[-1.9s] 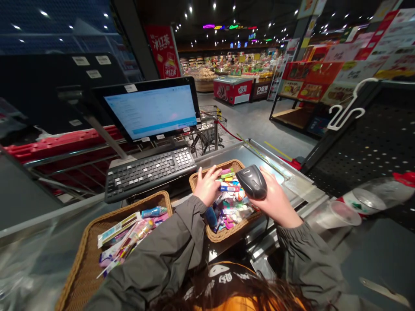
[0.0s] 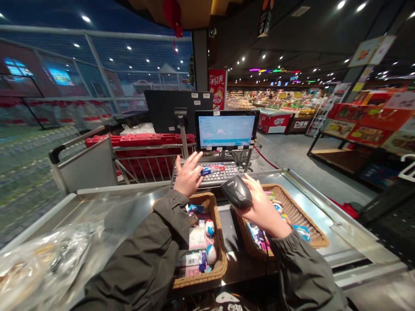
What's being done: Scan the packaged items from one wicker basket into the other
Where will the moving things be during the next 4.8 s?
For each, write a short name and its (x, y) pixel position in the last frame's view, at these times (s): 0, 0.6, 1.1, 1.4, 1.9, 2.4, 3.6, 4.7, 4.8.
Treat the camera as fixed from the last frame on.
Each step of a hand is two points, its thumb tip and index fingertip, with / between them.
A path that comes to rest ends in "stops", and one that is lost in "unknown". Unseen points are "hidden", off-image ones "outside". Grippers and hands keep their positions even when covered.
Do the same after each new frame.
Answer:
black barcode scanner: (237, 192) (221, 198) (220, 203) (223, 205) (251, 209) (322, 213) (314, 208) (280, 204) (272, 202)
red and blue candy pack: (213, 169) (196, 191) (202, 211) (206, 215) stops
left hand: (202, 175)/(204, 173) (186, 196)/(188, 196) (198, 213)/(200, 216) (198, 219)/(201, 219) (230, 222)/(232, 216) (271, 213)/(271, 210) (260, 208)/(265, 206) (243, 183)/(245, 174) (236, 179)/(238, 172)
right hand: (238, 206)/(232, 189) (224, 213)/(218, 197) (220, 216)/(216, 200) (223, 220)/(218, 204) (250, 223)/(249, 201) (313, 223)/(319, 203) (309, 217)/(310, 201) (276, 215)/(278, 194) (269, 213)/(269, 194)

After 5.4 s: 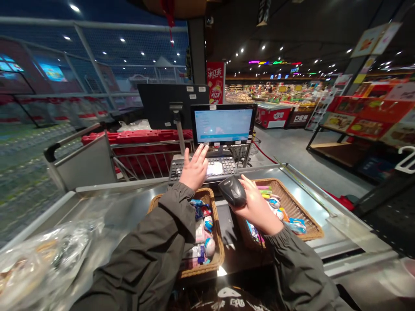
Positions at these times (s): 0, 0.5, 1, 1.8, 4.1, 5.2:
black barcode scanner: (232, 192) (231, 192) (221, 198) (201, 213) (301, 194) (250, 187)
pale yellow and white packet: (215, 168) (212, 169) (200, 180) (165, 228) hidden hidden
left hand: (207, 172)/(209, 166) (204, 172)/(207, 167) (192, 185)/(194, 175) (159, 240)/(163, 221) (268, 210)/(273, 205) (219, 177)/(218, 172)
right hand: (234, 205)/(229, 187) (233, 205)/(228, 187) (224, 211)/(218, 196) (204, 228)/(198, 212) (297, 204)/(297, 187) (252, 198)/(246, 181)

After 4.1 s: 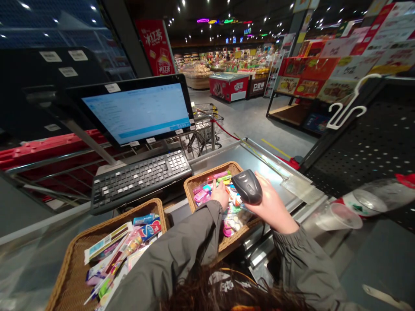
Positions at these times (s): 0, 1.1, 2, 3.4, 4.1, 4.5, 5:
black barcode scanner: (247, 187) (176, 209) (128, 239) (95, 275) (101, 270) (164, 222) (226, 190)
yellow and pink packet: hidden (147, 190) (97, 210) outside hidden hidden hidden
left hand: (227, 201)/(232, 194) (137, 201)/(135, 195) (76, 225)/(86, 214) outside outside/(56, 304) (120, 262)/(119, 248) (210, 212)/(207, 203)
right hand: (244, 200)/(244, 179) (180, 225)/(170, 201) (136, 257)/(122, 236) (106, 297)/(89, 272) (109, 292)/(94, 268) (163, 243)/(161, 217) (221, 207)/(222, 182)

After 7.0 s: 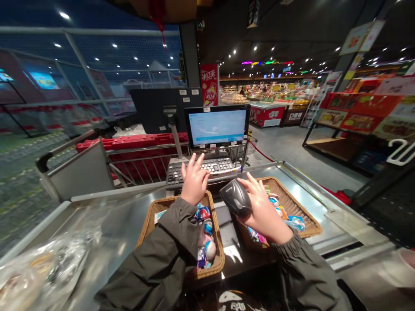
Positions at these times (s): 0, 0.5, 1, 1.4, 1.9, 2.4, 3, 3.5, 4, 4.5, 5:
black barcode scanner: (235, 198) (224, 204) (214, 206) (199, 211) (188, 217) (176, 235) (246, 206) (289, 201) (285, 191) (287, 189) (280, 187)
purple and white candy stick: (222, 175) (211, 179) (193, 185) (169, 204) (158, 257) (159, 272) (158, 270) stops
pink candy bottle: (237, 196) (237, 196) (237, 196) (237, 196) (237, 196) (237, 196) (237, 196) (237, 196) (237, 196) (241, 194) (241, 178)
left hand: (207, 175)/(210, 178) (195, 180)/(198, 183) (181, 186)/(184, 190) (160, 202)/(164, 206) (150, 243)/(154, 247) (153, 251)/(159, 247) (214, 210)/(215, 205) (245, 202)/(246, 199) (253, 211)/(258, 207) (250, 216)/(252, 207) (242, 181)/(243, 177)
right hand: (240, 211)/(233, 192) (229, 217)/(221, 197) (219, 219)/(209, 197) (203, 226)/(195, 207) (193, 233)/(184, 214) (181, 253)/(173, 227) (247, 221)/(242, 199) (287, 213)/(285, 192) (285, 202)/(283, 184) (286, 199)/(284, 182) (277, 199)/(277, 179)

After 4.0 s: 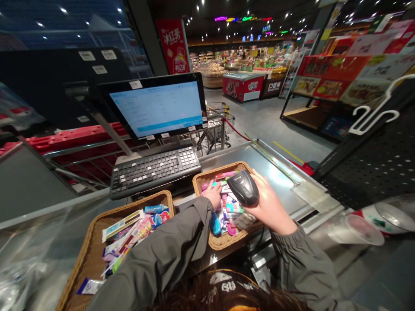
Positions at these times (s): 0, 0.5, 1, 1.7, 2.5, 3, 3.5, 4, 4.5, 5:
black barcode scanner: (243, 188) (245, 185) (233, 188) (170, 218) (147, 233) (123, 258) (104, 272) (121, 266) (229, 209) (250, 195)
pink candy bottle: (206, 187) (211, 185) (190, 178) (117, 196) (96, 210) (81, 244) (84, 272) (88, 271) (92, 270) (96, 269)
left hand: (221, 204)/(226, 198) (216, 211)/(220, 200) (193, 184)/(196, 177) (136, 197)/(141, 186) (114, 209)/(119, 200) (92, 245)/(101, 234) (89, 279)/(96, 263) (100, 265)/(110, 242) (195, 215)/(197, 203) (220, 187)/(221, 188)
right hand: (242, 202)/(241, 180) (243, 198)/(242, 177) (230, 203)/(231, 178) (178, 234)/(166, 214) (156, 250)/(140, 227) (126, 277)/(116, 250) (104, 298)/(99, 263) (129, 288)/(118, 261) (227, 225)/(226, 199) (247, 209)/(248, 186)

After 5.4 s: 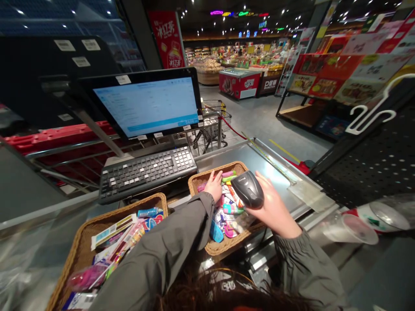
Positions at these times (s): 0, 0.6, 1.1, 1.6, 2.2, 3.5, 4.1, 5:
black barcode scanner: (248, 189) (249, 189) (224, 199) (199, 222) (196, 227) (151, 247) (133, 263) (255, 227)
slim white candy pack: hidden (212, 202) (196, 203) (182, 197) (179, 200) (72, 255) (101, 254) hidden
left hand: (222, 188)/(223, 186) (221, 182)/(221, 184) (178, 210)/(179, 213) (165, 203)/(165, 209) (164, 205)/(162, 211) (56, 259)/(66, 260) (68, 274)/(74, 277) (204, 227)/(205, 219)
right hand: (243, 203)/(245, 179) (244, 202)/(247, 178) (223, 214)/(220, 190) (206, 236)/(193, 212) (204, 242)/(191, 216) (161, 263)/(146, 245) (141, 281)/(124, 259) (249, 242)/(254, 208)

